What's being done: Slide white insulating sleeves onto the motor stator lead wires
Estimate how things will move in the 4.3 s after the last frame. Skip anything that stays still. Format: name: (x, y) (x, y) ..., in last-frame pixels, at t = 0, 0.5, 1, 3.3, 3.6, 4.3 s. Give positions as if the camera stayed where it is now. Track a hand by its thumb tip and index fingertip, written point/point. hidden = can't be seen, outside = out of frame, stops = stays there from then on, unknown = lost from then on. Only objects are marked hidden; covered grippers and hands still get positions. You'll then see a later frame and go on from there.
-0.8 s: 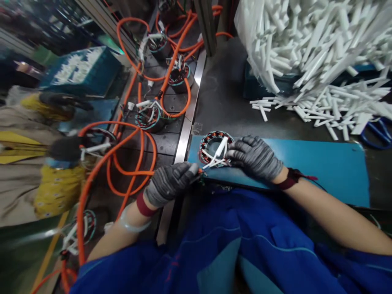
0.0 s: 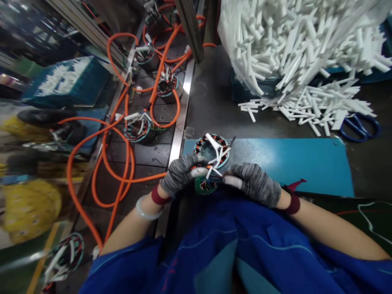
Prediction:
left hand: (207, 169)/(206, 161) (210, 173)/(211, 166) (207, 170)/(211, 163) (213, 167)/(222, 161) unknown
right hand: (220, 175)/(220, 177) (226, 171)/(236, 189) (246, 130)/(247, 122) (233, 146)/(242, 159) (238, 150)/(233, 149) (298, 121)/(296, 117)

